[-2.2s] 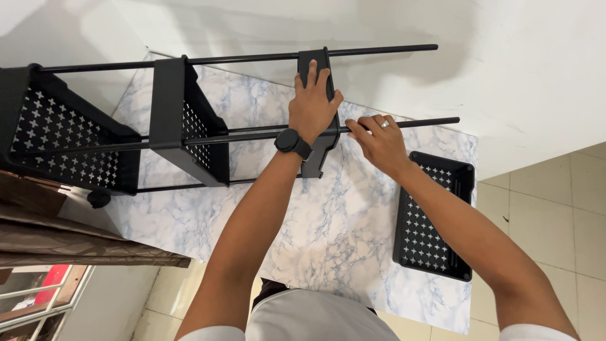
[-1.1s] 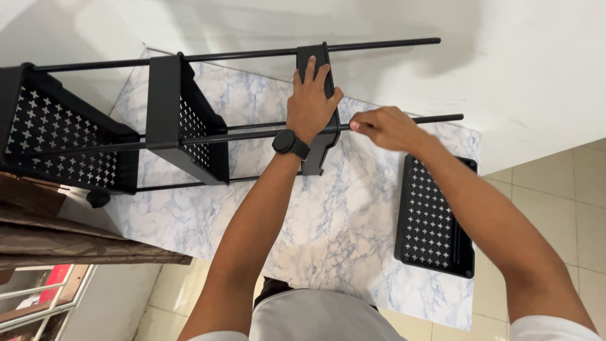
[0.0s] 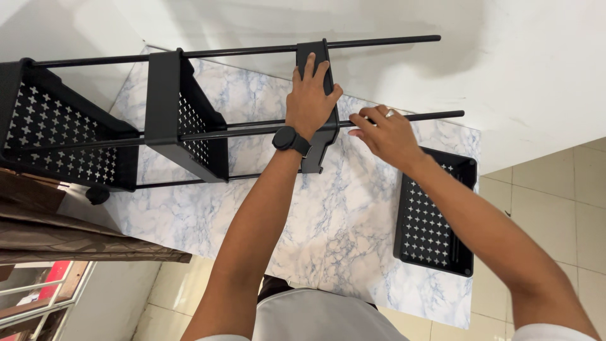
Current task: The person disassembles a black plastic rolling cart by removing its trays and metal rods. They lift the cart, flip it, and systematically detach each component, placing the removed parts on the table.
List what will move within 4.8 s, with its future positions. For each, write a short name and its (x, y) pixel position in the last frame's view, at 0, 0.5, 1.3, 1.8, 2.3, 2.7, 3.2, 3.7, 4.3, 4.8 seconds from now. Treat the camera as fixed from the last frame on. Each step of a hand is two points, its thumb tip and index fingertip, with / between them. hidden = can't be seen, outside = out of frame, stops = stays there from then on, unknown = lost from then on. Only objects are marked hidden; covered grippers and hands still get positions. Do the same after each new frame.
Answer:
right hand: (352, 134)/(354, 120) (355, 121)/(359, 128) (353, 121)/(356, 128) (353, 132)/(352, 122) (349, 138)/(357, 125) (352, 128)/(358, 124) (353, 133)/(355, 123) (353, 132)/(356, 123) (356, 132)/(356, 123) (360, 138)/(363, 121)

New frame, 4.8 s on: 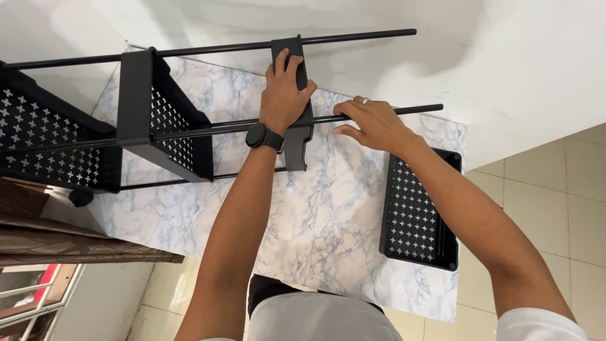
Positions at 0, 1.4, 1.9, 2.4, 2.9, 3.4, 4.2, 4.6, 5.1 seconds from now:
black plastic rolling cart: (156, 117) (155, 117) (155, 118) (147, 116) (140, 119) (138, 123) (131, 113) (134, 110) (180, 116)
black metal rod: (378, 114) (383, 131) (415, 196) (420, 206) (427, 206) hidden hidden hidden hidden
left hand: (310, 84)/(300, 59) (307, 84)/(298, 60) (306, 86)/(297, 60) (305, 85)/(295, 59) (302, 81)/(287, 63) (282, 108)/(281, 91) (71, 142)/(61, 124) (85, 150)/(82, 143) (138, 171)/(135, 161)
right hand: (335, 131)/(339, 114) (380, 140)/(380, 119) (410, 194)/(421, 183) (419, 216)/(420, 202) (412, 206)/(416, 196) (338, 162)/(332, 156) (301, 84)/(310, 90) (314, 93)/(315, 117) (343, 159)/(337, 177)

